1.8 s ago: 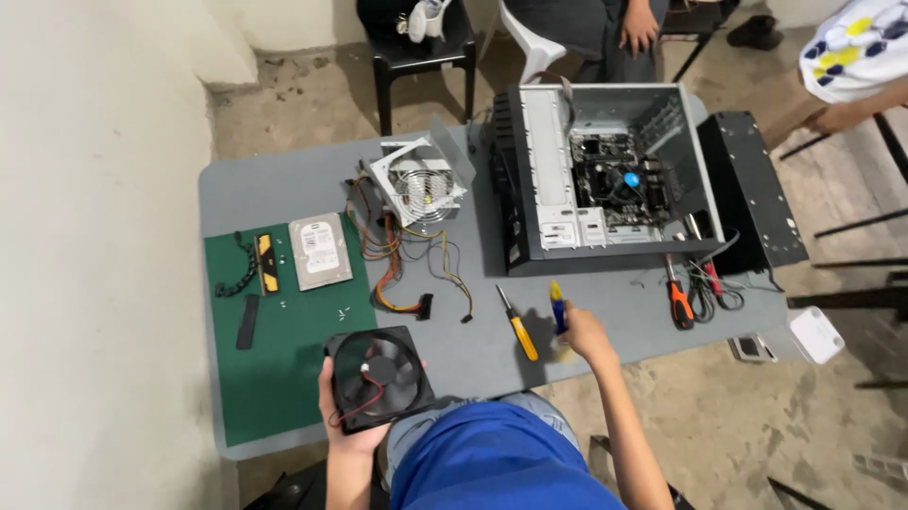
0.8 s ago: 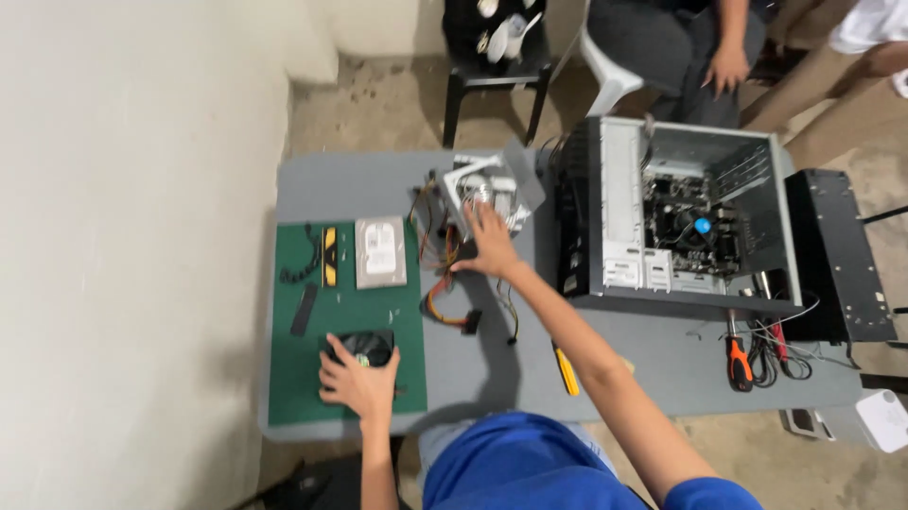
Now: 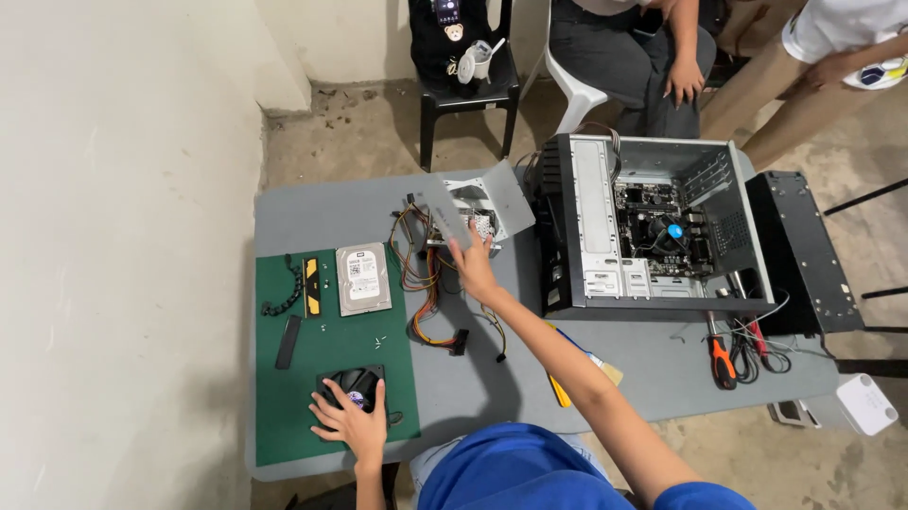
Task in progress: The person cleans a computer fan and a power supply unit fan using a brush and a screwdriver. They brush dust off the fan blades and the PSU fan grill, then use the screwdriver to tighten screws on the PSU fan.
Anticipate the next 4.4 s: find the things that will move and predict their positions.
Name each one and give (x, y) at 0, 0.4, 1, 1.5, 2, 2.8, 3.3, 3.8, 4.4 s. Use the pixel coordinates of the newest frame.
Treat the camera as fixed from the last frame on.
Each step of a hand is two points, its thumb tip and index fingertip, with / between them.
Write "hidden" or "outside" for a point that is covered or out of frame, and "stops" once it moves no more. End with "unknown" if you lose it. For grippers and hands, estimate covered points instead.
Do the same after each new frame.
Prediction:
gray metal power supply cover: (478, 208) (534, 202) (496, 365) (461, 331) (443, 325) (514, 318) (538, 310) (545, 309) (556, 318)
round wire fan grill: (480, 224) (509, 210) (508, 370) (553, 336) (627, 324) (593, 337) (551, 313) (551, 314) (561, 323)
left hand: (382, 383)/(323, 379) (397, 345)/(343, 335) (458, 318)/(475, 331) (392, 293)/(448, 288) (385, 300)/(440, 280) (461, 264)/(532, 266) (486, 262)/(555, 259) (529, 293)/(551, 267) (529, 302)/(557, 271)
right hand: (451, 239)/(450, 268) (557, 215)/(538, 198) (545, 313)/(518, 328) (579, 329)/(559, 285) (659, 292)/(650, 267) (638, 313)/(657, 304) (533, 353)/(515, 338) (532, 357)/(502, 339) (600, 427)/(562, 409)

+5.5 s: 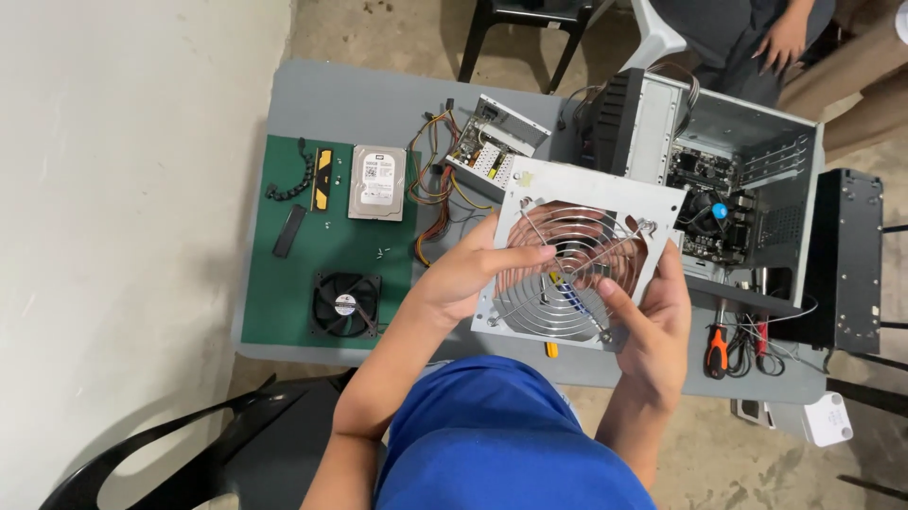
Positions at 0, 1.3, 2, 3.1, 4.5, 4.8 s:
black computer fan: (345, 305) (345, 305) (345, 305) (341, 285) (426, 360) (427, 354)
gray metal power supply cover: (575, 255) (558, 261) (464, 313) (500, 288) (547, 297) (575, 312)
round wire fan grill: (566, 269) (552, 278) (468, 324) (504, 296) (552, 308) (578, 323)
left hand: (548, 249)/(566, 213) (541, 260)/(548, 218) (456, 307)/(450, 281) (336, 312)/(320, 300) (375, 369)/(392, 326) (387, 360)/(403, 350)
right hand: (605, 279)/(640, 220) (590, 284)/(617, 228) (493, 311)/(499, 275) (530, 297)/(537, 268) (582, 310)/(591, 278) (613, 318)/(621, 280)

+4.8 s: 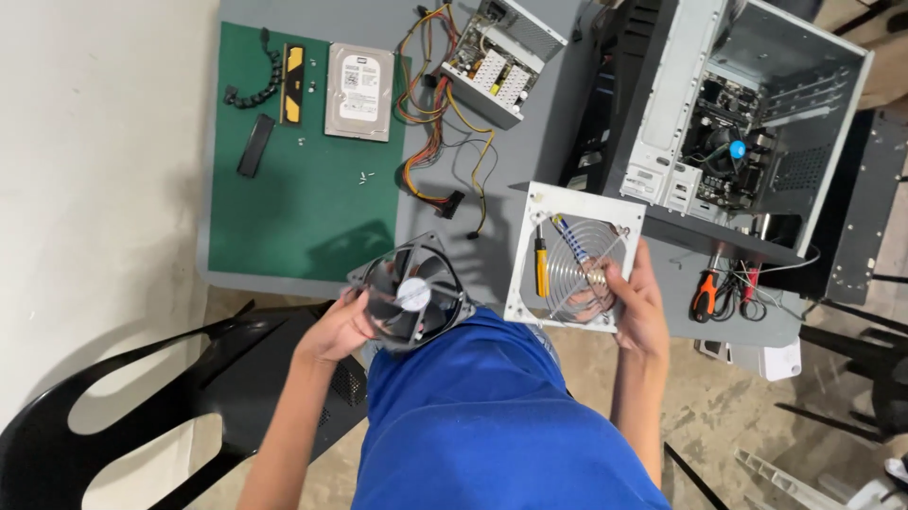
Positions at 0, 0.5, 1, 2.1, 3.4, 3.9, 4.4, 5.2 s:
black computer fan: (413, 293) (494, 274) (505, 277) (503, 302) (487, 305) stops
gray metal power supply cover: (575, 258) (509, 261) (512, 268) (507, 287) (493, 289) stops
round wire fan grill: (577, 269) (512, 271) (509, 278) (505, 302) (492, 304) stops
left hand: (370, 298)/(387, 288) (441, 231)/(458, 249) (451, 259)/(480, 263) (489, 301)/(468, 240) (481, 282)/(437, 242) (477, 287)/(443, 243) (476, 292)/(448, 244) (474, 292)/(454, 243)
right hand: (616, 267)/(628, 226) (547, 261)/(554, 211) (543, 271)/(562, 227) (538, 296)/(567, 243) (530, 295)/(557, 240) (531, 297)/(556, 245) stops

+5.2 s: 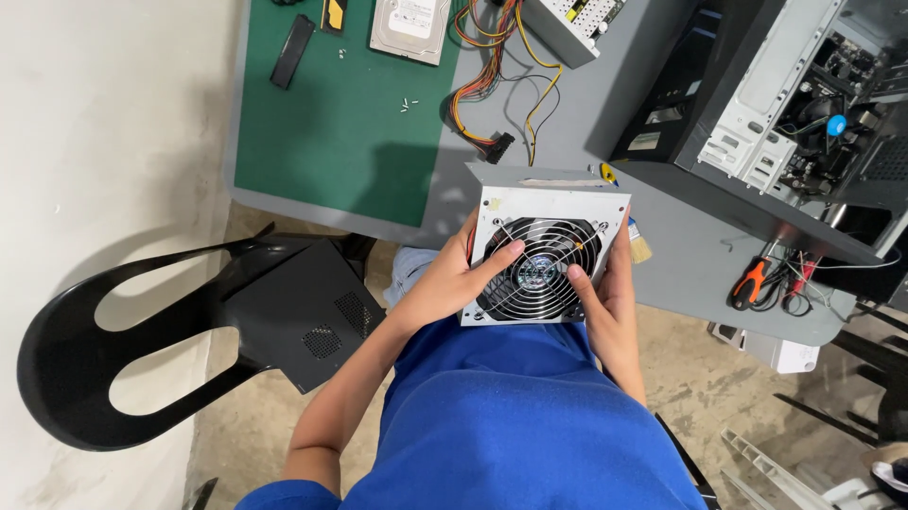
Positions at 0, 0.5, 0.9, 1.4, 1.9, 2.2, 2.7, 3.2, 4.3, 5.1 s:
black computer fan: (538, 271) (535, 266) (535, 266) (535, 266) (535, 268) (534, 266) (533, 266) (534, 266) (534, 266) (467, 272)
gray metal power supply cover: (543, 255) (541, 252) (540, 252) (540, 252) (540, 254) (541, 254) (540, 253) (541, 252) (541, 254) (465, 257)
round wire fan grill: (541, 271) (538, 266) (538, 265) (538, 265) (538, 267) (537, 266) (536, 265) (537, 265) (537, 265) (468, 271)
left hand: (525, 249)/(506, 191) (522, 242)/(499, 186) (518, 244)/(495, 188) (518, 244)/(497, 191) (519, 245)/(492, 193) (522, 246)/(493, 194) (525, 240)/(487, 195) (521, 245)/(493, 193) (520, 247)/(490, 195) (441, 260)/(403, 207)
right hand: (579, 267)/(627, 209) (574, 263)/(624, 204) (573, 261)/(620, 202) (574, 261)/(621, 201) (573, 262)/(622, 204) (574, 261)/(622, 203) (570, 260)/(619, 199) (573, 260)/(622, 202) (575, 262)/(622, 203) (491, 118)/(489, 98)

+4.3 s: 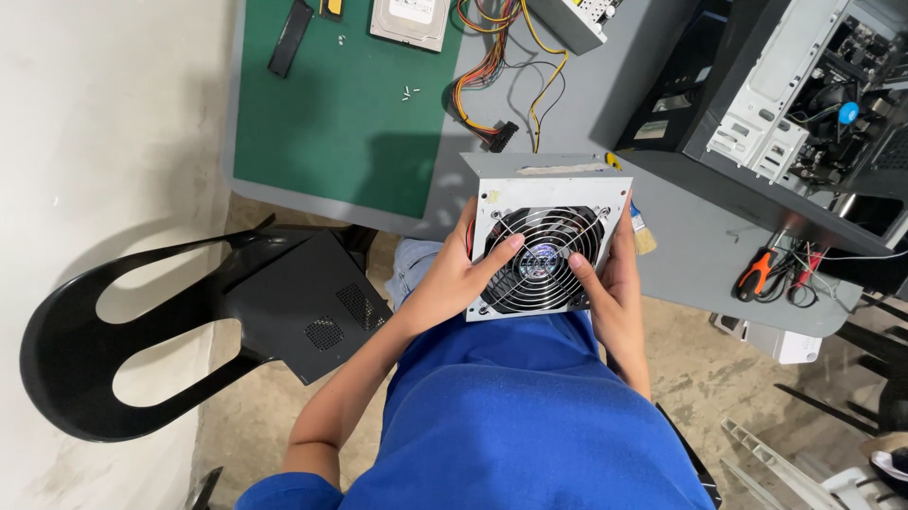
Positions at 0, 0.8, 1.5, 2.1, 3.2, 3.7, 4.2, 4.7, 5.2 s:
black computer fan: (539, 259) (472, 265) (442, 262) (516, 261) (523, 252) (516, 274) (522, 278) (532, 253) (540, 233)
gray metal power supply cover: (546, 246) (469, 250) (440, 244) (521, 231) (541, 221) (536, 233) (540, 241) (556, 224) (545, 221)
round wire fan grill: (542, 258) (473, 265) (444, 261) (522, 262) (532, 254) (526, 277) (529, 281) (541, 261) (547, 234)
left hand: (526, 240)/(494, 186) (445, 253)/(406, 199) (412, 245)/(365, 202) (511, 231)/(487, 196) (527, 228)/(505, 213) (525, 245)/(505, 229) (531, 259)/(499, 216) (550, 245)/(514, 202) (535, 213)/(504, 163)
right hand: (581, 255)/(630, 194) (495, 107)/(493, 86) (466, 41)/(467, 36) (502, 210)/(504, 208) (539, 222)/(525, 216) (539, 216)/(527, 220) (535, 248)/(529, 234) (557, 224)/(566, 232) (583, 228)/(598, 224)

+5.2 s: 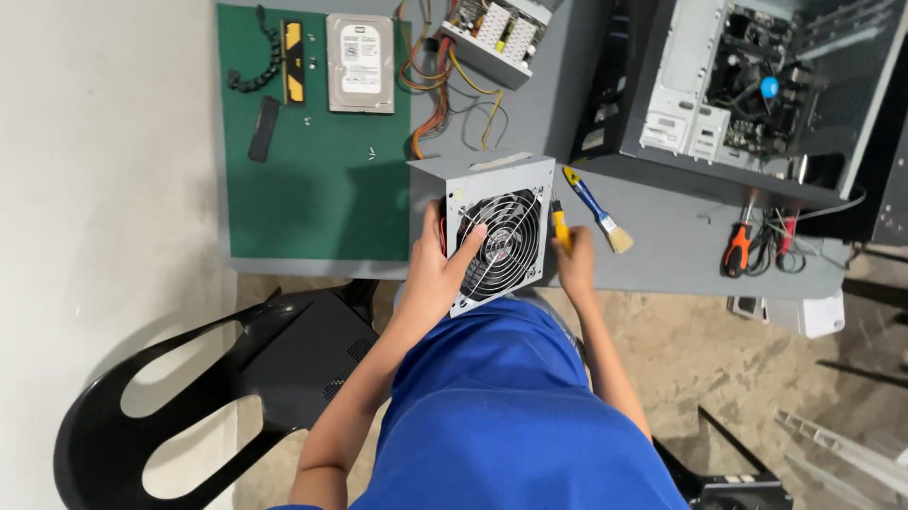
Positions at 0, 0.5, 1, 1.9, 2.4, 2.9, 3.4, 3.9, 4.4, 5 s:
black computer fan: (495, 245) (495, 232) (498, 230) (475, 216) (479, 212) (481, 199) (487, 217) (484, 207) (467, 213) (541, 176)
gray metal power supply cover: (497, 234) (496, 221) (497, 218) (484, 194) (491, 194) (493, 183) (502, 202) (496, 191) (478, 199) (533, 161)
round wire fan grill: (501, 245) (500, 230) (502, 228) (497, 215) (503, 217) (507, 201) (513, 227) (501, 209) (521, 195) (546, 176)
yellow-handled screwdriver: (559, 221) (546, 250) (530, 243) (549, 255) (552, 260) (553, 247) (566, 255) (548, 251) (532, 256) (571, 252)
small silver screw: (463, 210) (459, 195) (460, 197) hidden hidden hidden hidden hidden hidden (477, 191)
left hand: (484, 228)/(451, 192) (483, 213)/(453, 181) (484, 215)/(452, 182) (486, 231)/(457, 203) (488, 232)/(462, 203) (489, 220)/(466, 186) (500, 231)/(479, 200) (491, 223)/(470, 196) (470, 229)/(452, 206) (516, 195)/(492, 160)
right hand: (556, 238)/(569, 232) (561, 268)/(559, 243) (550, 261)/(545, 236) (578, 264)/(560, 285) (562, 278)/(572, 280) (564, 268)/(568, 244) (576, 276)/(583, 255) (557, 263)/(551, 277) (530, 238)/(529, 262) (606, 249)/(582, 218)

